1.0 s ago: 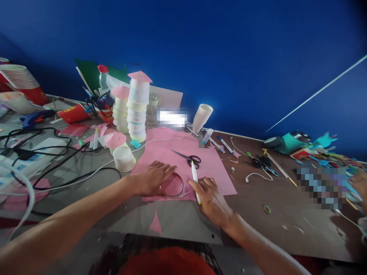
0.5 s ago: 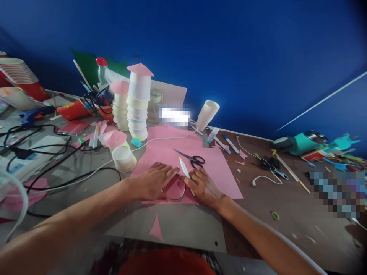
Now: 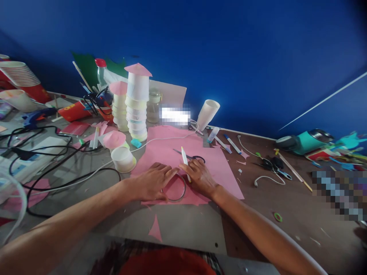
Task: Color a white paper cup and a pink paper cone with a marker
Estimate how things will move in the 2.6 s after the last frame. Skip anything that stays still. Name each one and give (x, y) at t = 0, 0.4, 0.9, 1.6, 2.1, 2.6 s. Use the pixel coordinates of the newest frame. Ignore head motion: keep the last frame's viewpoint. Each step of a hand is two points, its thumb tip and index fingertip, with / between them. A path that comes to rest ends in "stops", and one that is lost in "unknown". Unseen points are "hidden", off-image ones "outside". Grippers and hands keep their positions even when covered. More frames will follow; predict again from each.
white marker with yellow end: (186, 163) (198, 181) (192, 178) (211, 229) (182, 226) (188, 224)
right hand: (185, 172)/(179, 165) (187, 197)/(188, 176) (178, 197)/(183, 175) (210, 242)/(193, 217) (178, 226)/(173, 222) (185, 222)/(180, 222)

